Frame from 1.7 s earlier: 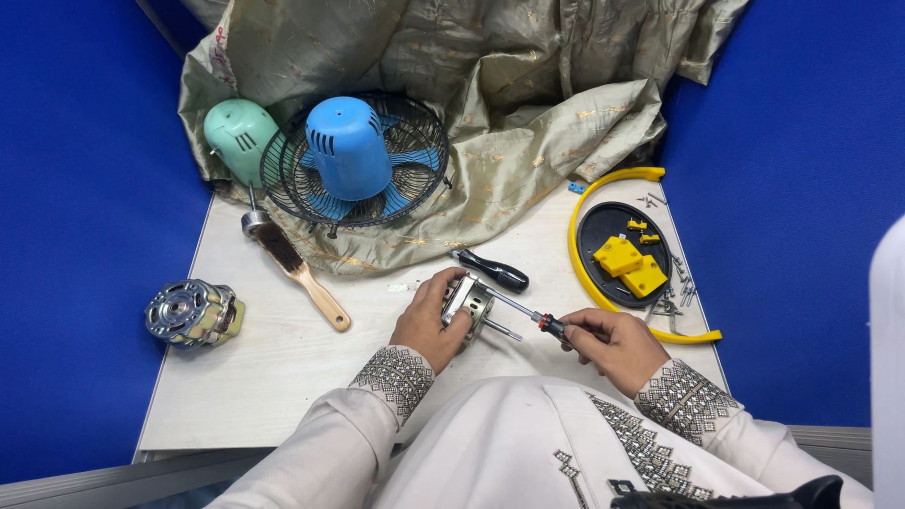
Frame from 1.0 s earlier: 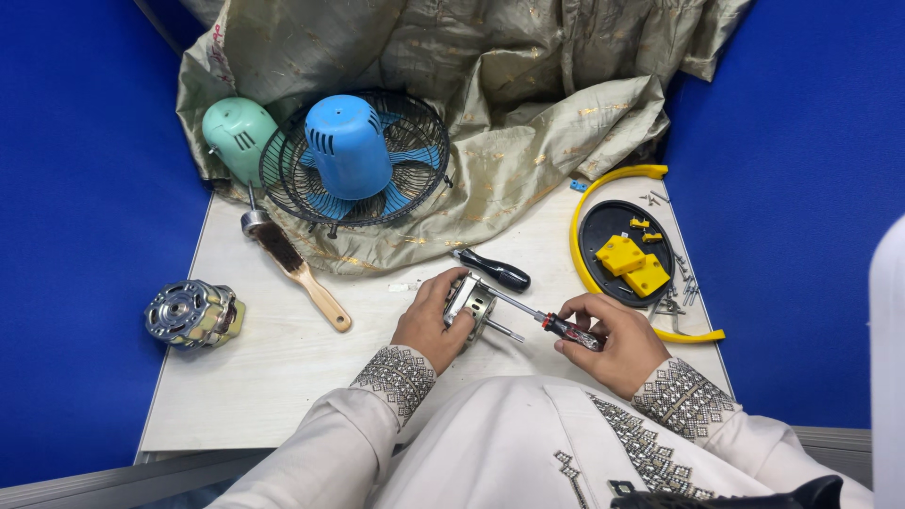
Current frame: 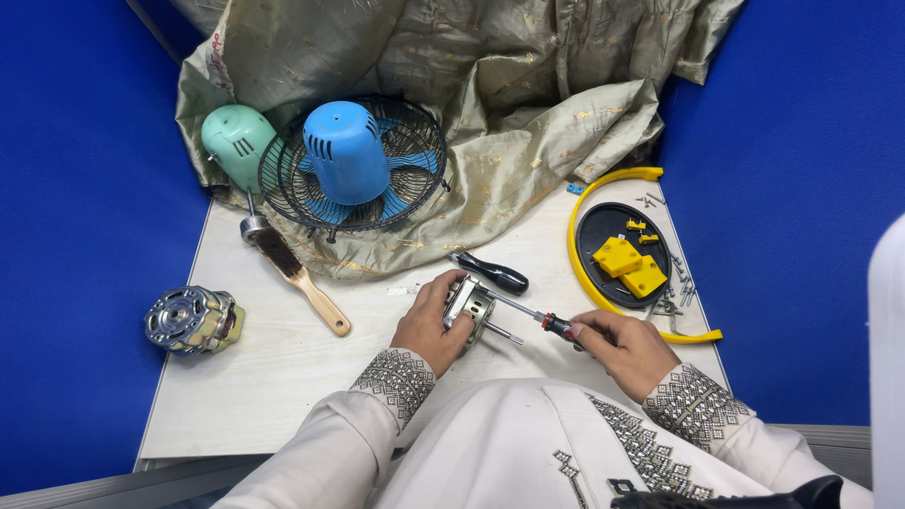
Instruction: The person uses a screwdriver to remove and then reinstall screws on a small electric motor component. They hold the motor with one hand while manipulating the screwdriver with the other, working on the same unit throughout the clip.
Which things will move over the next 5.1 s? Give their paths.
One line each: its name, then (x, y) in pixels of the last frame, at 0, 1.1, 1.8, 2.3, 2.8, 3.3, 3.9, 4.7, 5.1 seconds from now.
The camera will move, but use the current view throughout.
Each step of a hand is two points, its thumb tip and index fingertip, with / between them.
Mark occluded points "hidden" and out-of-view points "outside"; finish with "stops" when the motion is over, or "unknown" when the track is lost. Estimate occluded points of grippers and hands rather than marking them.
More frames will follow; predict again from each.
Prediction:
small metal electric motor with shaft: (470, 305) (468, 306) (469, 306) (468, 307) (467, 305) (468, 309) (477, 322) stops
screwdriver with red and black handle: (549, 321) (549, 320) (549, 325) (548, 323) (562, 322) (563, 342) hidden hidden hidden
left hand: (466, 315)/(458, 270) (465, 314)/(457, 270) (466, 314)/(459, 269) (465, 314)/(460, 268) (465, 314)/(445, 265) (467, 316)/(453, 274) (482, 333)/(460, 289) (488, 339)/(464, 294) (487, 341)/(470, 291)
right hand: (572, 336)/(576, 325) (563, 350)/(571, 319) (565, 351)/(569, 326) (561, 343)/(563, 327) (570, 342)/(573, 327) (572, 368)/(584, 344) (499, 303)/(499, 294) (496, 307)/(502, 302) (499, 308)/(502, 305)

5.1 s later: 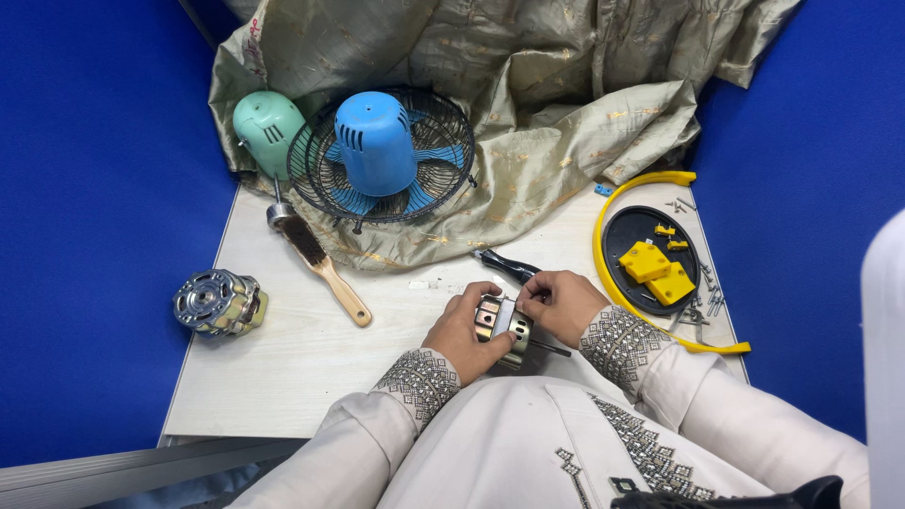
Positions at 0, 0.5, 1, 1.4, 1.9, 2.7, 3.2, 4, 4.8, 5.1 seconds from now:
small metal electric motor with shaft: (503, 325) (504, 327) (505, 337) (507, 338) (504, 333) (494, 327) (494, 326) (491, 326) stops
screwdriver with red and black handle: hidden hidden hidden hidden (589, 335) (583, 333) (579, 331) (574, 322) stops
long thin metal screw: (512, 300) (512, 300) (512, 302) (515, 304) (499, 299) stops
left hand: (510, 341)/(494, 290) (510, 340)/(495, 298) (500, 307)/(499, 298) (501, 307)/(499, 300) (494, 305)/(484, 293) (481, 299)/(477, 288) (483, 300)/(479, 290) (481, 299)/(478, 290) (473, 294)/(474, 287) (476, 290)/(470, 291)
right hand: (522, 309)/(525, 306) (522, 308)/(526, 302) (526, 314)/(528, 312) (531, 312)/(529, 306) (603, 369)/(607, 333) (602, 358)/(591, 334) (597, 357)/(585, 330) (598, 347)/(590, 315) (606, 344)/(596, 323) (601, 349)/(599, 320)

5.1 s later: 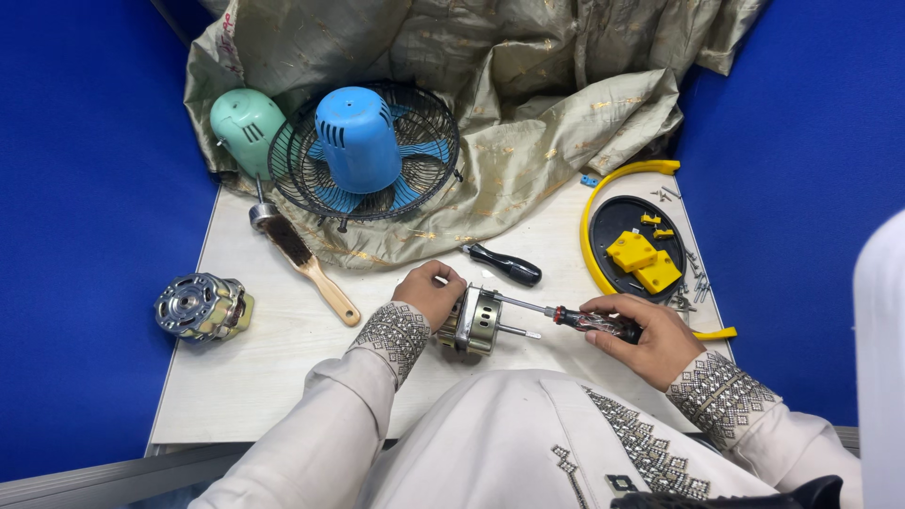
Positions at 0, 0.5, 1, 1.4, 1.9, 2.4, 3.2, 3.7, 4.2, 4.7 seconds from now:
left hand: (463, 286)/(457, 287) (462, 278)/(452, 285) (462, 274)/(456, 282) (465, 282)/(457, 286) (460, 277)/(453, 287) (459, 266)/(454, 284) (462, 281)/(458, 288) (460, 286)/(463, 287) (457, 277)/(461, 286) (465, 281)/(462, 285)

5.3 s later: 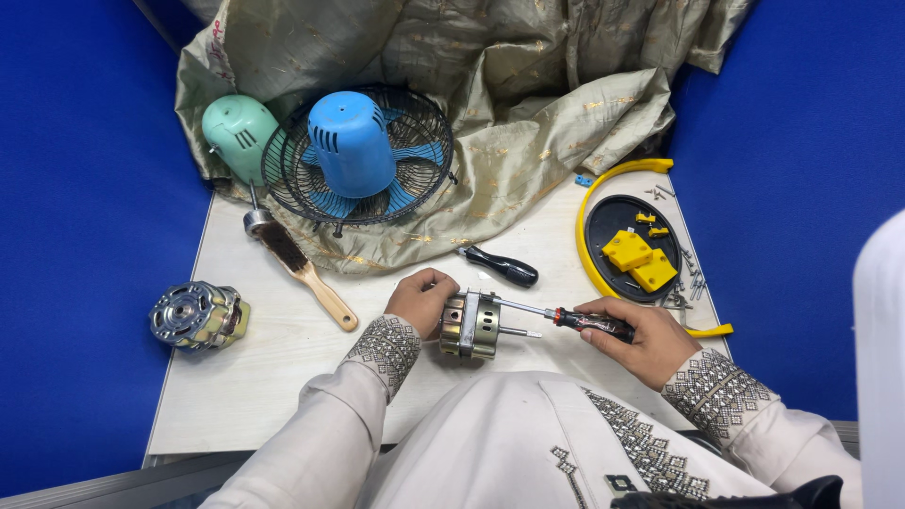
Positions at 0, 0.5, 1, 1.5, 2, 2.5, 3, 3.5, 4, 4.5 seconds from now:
small metal electric motor with shaft: (471, 325) (471, 327) (474, 327) (477, 327) (475, 327) (476, 328) (478, 326) (484, 339) stops
screwdriver with red and black handle: (557, 317) (558, 319) (570, 317) (576, 323) (551, 306) (541, 303) (530, 301) hidden hidden hidden
long thin metal screw: (479, 296) (481, 297) (482, 296) (483, 296) (483, 295) (483, 293) (538, 321) (510, 297) (514, 287) (515, 287)
left hand: (454, 283)/(457, 289) (457, 287)/(459, 291) (451, 284)/(448, 286) (462, 286)/(460, 287) (460, 286)/(458, 287) (466, 291)/(460, 287) (467, 290)/(466, 278) (485, 276)/(483, 274) (504, 281)/(503, 279) (508, 285)/(506, 285)
right hand: (583, 338)/(580, 314) (582, 339)/(579, 317) (594, 343)/(590, 319) (595, 346)/(598, 322) (554, 320)/(563, 292) (493, 300)/(497, 293) (537, 318)/(537, 317) (528, 306)/(522, 294) (528, 298)/(522, 288) (526, 298)/(523, 288)

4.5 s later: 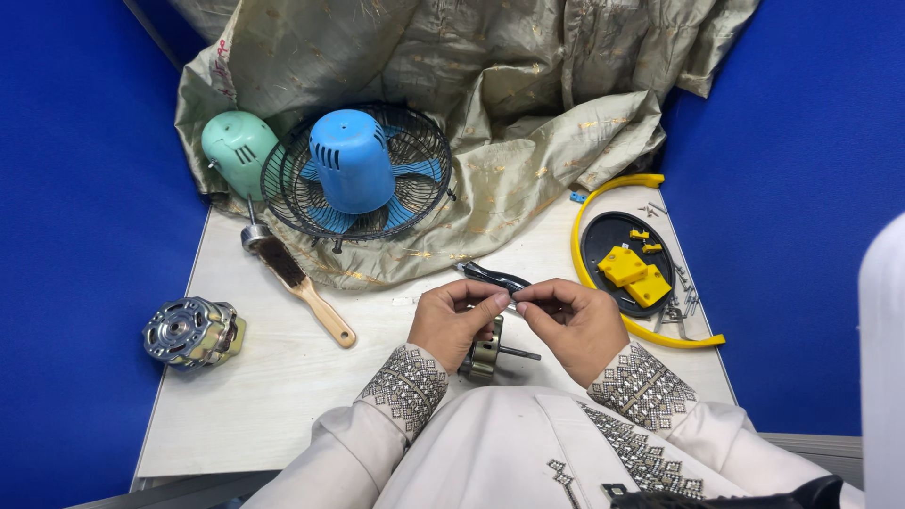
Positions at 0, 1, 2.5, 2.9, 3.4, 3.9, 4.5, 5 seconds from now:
long thin metal screw: (512, 301) (512, 304) (510, 299) (513, 301) (510, 303) (517, 308) (526, 300) (582, 265)
left hand: (505, 299)/(503, 299) (505, 298)/(505, 300) (505, 296)/(506, 299) (505, 296)/(505, 298) (504, 296)/(506, 298) (506, 301)/(507, 304) (518, 303)/(518, 298) (576, 274)/(575, 266)
right hand: (523, 312)/(519, 302) (527, 307)/(519, 297) (521, 308)/(520, 309) (522, 306)/(521, 311) (523, 308)/(524, 306) (520, 316)/(522, 312) (537, 303)/(536, 299) (594, 262)/(589, 260)

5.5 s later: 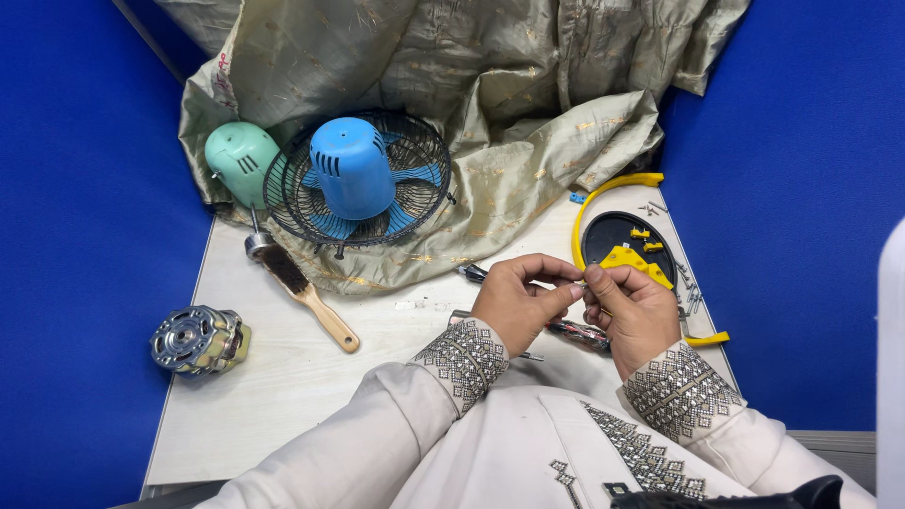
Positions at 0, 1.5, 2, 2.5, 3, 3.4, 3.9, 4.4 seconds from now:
long thin metal screw: (581, 284) (568, 291) (569, 292) (569, 292) (565, 290) (558, 294) (555, 295) (563, 295)
left hand: (578, 294)/(579, 281) (563, 295)/(557, 298) (565, 294)/(559, 295) (562, 298)/(558, 298) (556, 289)/(556, 304) (560, 303)/(556, 291) (560, 297)/(554, 299) (559, 299)/(554, 301)
right hand: (596, 272)/(590, 279) (582, 281)/(581, 287) stops

